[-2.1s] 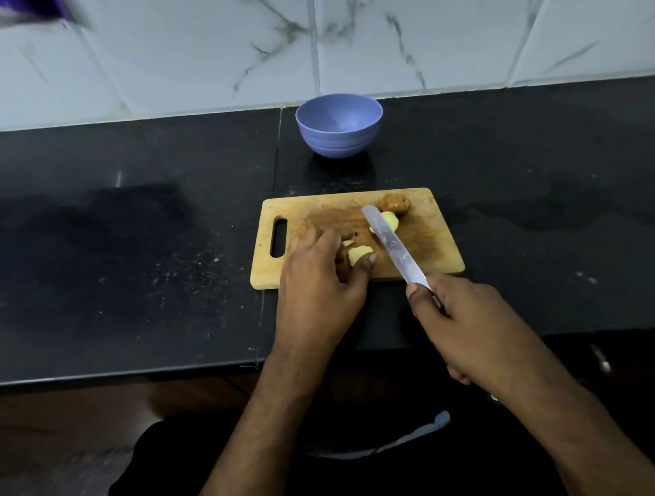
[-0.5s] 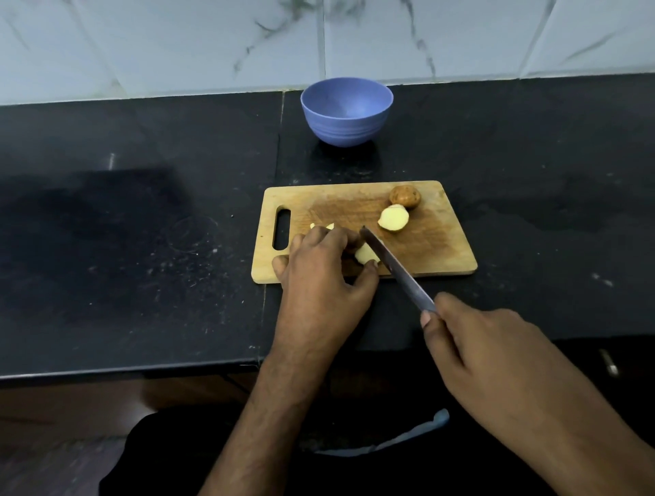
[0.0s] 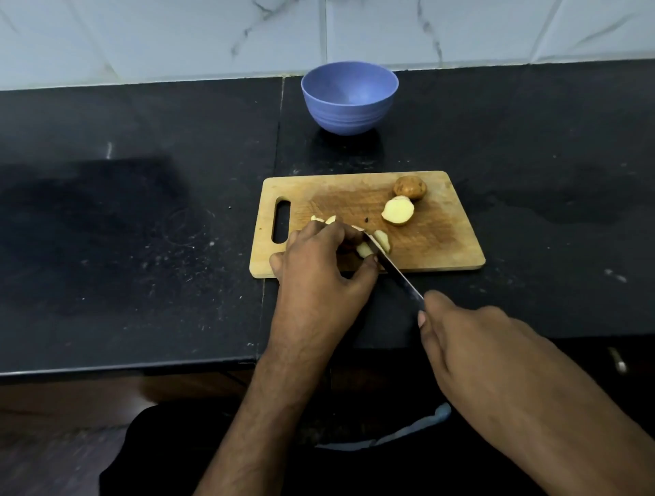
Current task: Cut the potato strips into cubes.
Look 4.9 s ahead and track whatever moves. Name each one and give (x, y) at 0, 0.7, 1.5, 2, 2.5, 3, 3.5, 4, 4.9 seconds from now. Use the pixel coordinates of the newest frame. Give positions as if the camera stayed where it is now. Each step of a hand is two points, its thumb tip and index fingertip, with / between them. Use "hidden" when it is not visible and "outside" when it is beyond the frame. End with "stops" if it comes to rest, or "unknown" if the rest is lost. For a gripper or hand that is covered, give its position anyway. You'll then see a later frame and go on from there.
steel kitchen knife: (408, 284) (412, 280) (401, 286) (435, 280) (418, 296) (425, 247) (432, 243) (426, 246) (420, 260)
small potato slice: (366, 248) (351, 243) (337, 242) (375, 245) (370, 250) (377, 247) (351, 237) (360, 236) (376, 235)
left hand: (381, 253)/(368, 237) (359, 249)/(347, 225) (333, 242)/(329, 222) (380, 249)/(371, 229) (374, 256)/(361, 244) (383, 247)/(356, 224) (363, 229)/(353, 211) (385, 233)/(376, 209) (375, 231)/(362, 232)
right hand: (415, 300)/(425, 319) (416, 302)/(427, 311) (415, 302)/(436, 329) (444, 299)/(451, 324) (429, 316)/(436, 336) (428, 271)/(434, 293) (438, 262)/(439, 279) (433, 268)/(432, 276) (429, 280)/(432, 290)

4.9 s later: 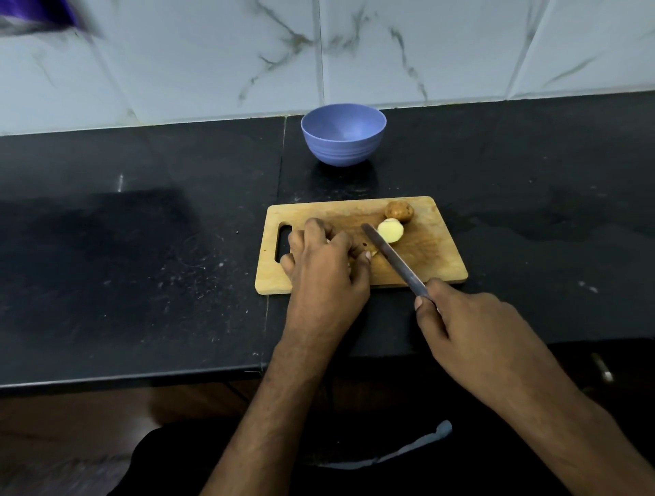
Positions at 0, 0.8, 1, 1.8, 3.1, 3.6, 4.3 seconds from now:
steel kitchen knife: (407, 274) (403, 285) (400, 287) (411, 261) (400, 263) (404, 264) (431, 258)
left hand: (367, 251)/(356, 251) (358, 251)/(356, 242) (359, 251)/(355, 244) (365, 246)/(355, 243) (355, 242)/(326, 199) (365, 239)/(342, 193) (407, 234)/(388, 212)
right hand: (416, 292)/(419, 302) (409, 303)/(417, 316) (409, 306)/(414, 316) (414, 282)/(436, 313) (406, 283)/(413, 302) (407, 283)/(423, 309) (429, 276)/(428, 303)

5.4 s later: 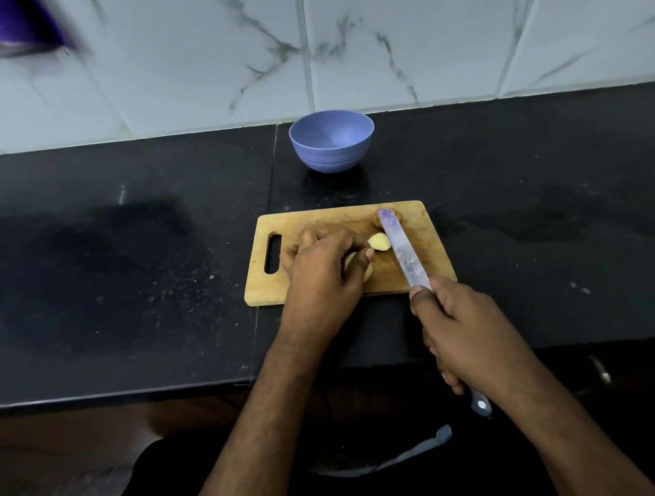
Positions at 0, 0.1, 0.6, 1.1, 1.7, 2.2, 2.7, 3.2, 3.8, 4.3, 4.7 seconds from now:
steel kitchen knife: (412, 268) (412, 268) (405, 281) (406, 293) (387, 281) (397, 296) (398, 298) (387, 285) (384, 302) (389, 274) (402, 276)
round potato slice: (361, 267) (365, 267) (360, 266) (360, 266) (355, 271) (354, 272) (354, 273) (350, 271) (352, 272) (348, 271) (351, 264)
left hand: (371, 248)/(369, 251) (370, 244)/(368, 249) (372, 271)/(361, 245) (373, 271)/(360, 248) (371, 274)/(357, 254) (364, 279)/(352, 260) (364, 278)/(355, 261) (360, 280)/(345, 263) (353, 277)/(342, 264) (346, 276)/(329, 262) (379, 290)/(387, 271)
right hand: (414, 285)/(414, 314) (412, 286)/(415, 314) (407, 297)/(409, 323) (417, 307)/(428, 332) (396, 290)/(399, 302) (412, 313)/(421, 323) (410, 311)/(420, 324) (394, 297)/(411, 313) (398, 318)/(406, 324) (401, 294)/(411, 306) (406, 291)/(416, 278)

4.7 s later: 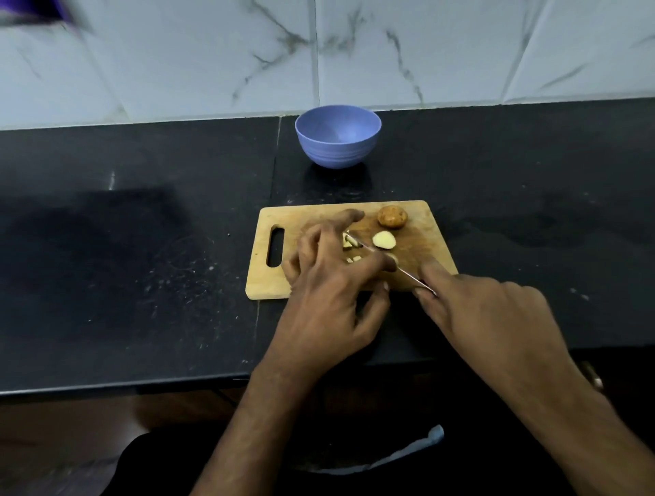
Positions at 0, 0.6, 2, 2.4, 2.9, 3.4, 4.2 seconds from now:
steel kitchen knife: (408, 275) (410, 280) (400, 305) (392, 301) (376, 298) (401, 273) (410, 266)
left hand: (385, 288)/(394, 269) (400, 273)/(382, 232) (337, 276)/(337, 252) (342, 275)/(339, 251) (338, 277)/(328, 254) (344, 262)/(339, 246) (361, 259)/(360, 250)
right hand: (412, 291)/(423, 278) (410, 296)/(422, 277) (413, 317)/(428, 329) (408, 314)/(416, 318) (391, 308)/(402, 326) (413, 289)/(429, 315) (422, 283)/(441, 313)

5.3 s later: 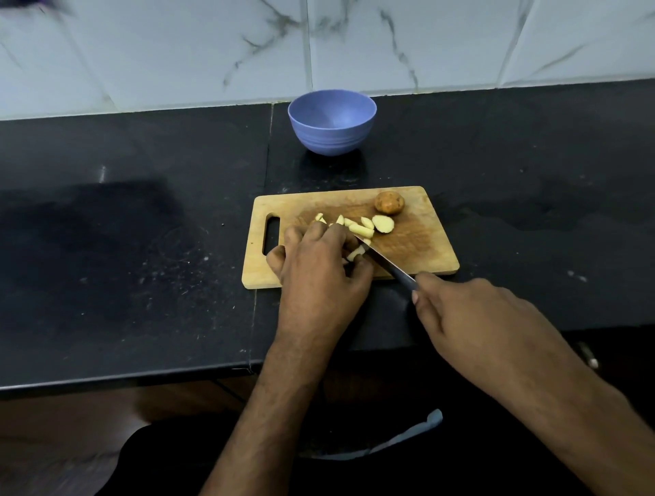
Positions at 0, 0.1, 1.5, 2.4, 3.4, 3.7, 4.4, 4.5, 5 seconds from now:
steel kitchen knife: (397, 272) (400, 268) (411, 244) (414, 247) (410, 278) (407, 266) (396, 270) (415, 246) (417, 245)
round potato slice: (358, 251) (356, 251) (360, 246) (371, 235) (362, 248) (359, 249) (352, 249) (358, 249) hidden
left hand: (365, 253)/(358, 241) (365, 257)/(355, 244) (377, 246)/(365, 229) (362, 232)/(363, 194) (361, 247)/(357, 242) (369, 254)/(350, 240) (344, 250)/(337, 240) (344, 248)/(334, 231) (367, 239)/(369, 226)
right hand: (415, 278)/(418, 291) (415, 283)/(416, 296) (420, 259)/(444, 288) (421, 264)/(432, 284) (423, 288)/(434, 307) (418, 279)/(425, 298) (409, 278)/(411, 289) (423, 267)/(439, 292) (425, 258)/(446, 281)

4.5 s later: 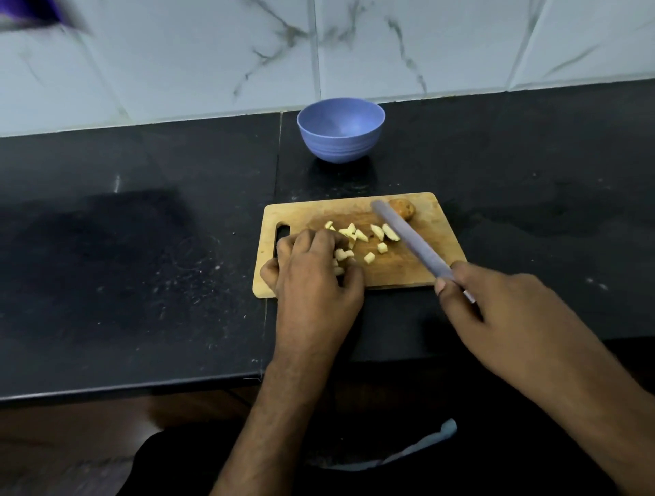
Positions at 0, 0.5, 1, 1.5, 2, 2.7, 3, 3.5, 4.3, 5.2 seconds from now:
steel kitchen knife: (427, 256) (429, 254) (429, 253) (430, 259) (439, 280) (423, 274) (438, 260) (414, 279) (431, 260) (453, 267)
rounded potato end piece: (391, 232) (391, 232) (391, 232) (391, 232) (391, 232) (391, 232) (391, 232) (391, 232) (391, 233) (407, 252)
left hand: (354, 257)/(343, 240) (377, 247)/(379, 235) (376, 243)/(362, 221) (378, 248)/(372, 240) (390, 255)/(382, 250) (378, 260)/(370, 252) (390, 259)/(375, 238) (367, 255)/(362, 248) (397, 253)/(381, 217) (406, 260)/(403, 256)
right hand: (435, 277)/(452, 302) (437, 267)/(459, 290) (436, 267)/(460, 290) (437, 275)/(458, 290) (451, 298)/(485, 330) (439, 287)/(444, 303) (443, 276)/(476, 306) (436, 298)/(449, 312) (443, 278)/(469, 306) (460, 287)/(482, 320)

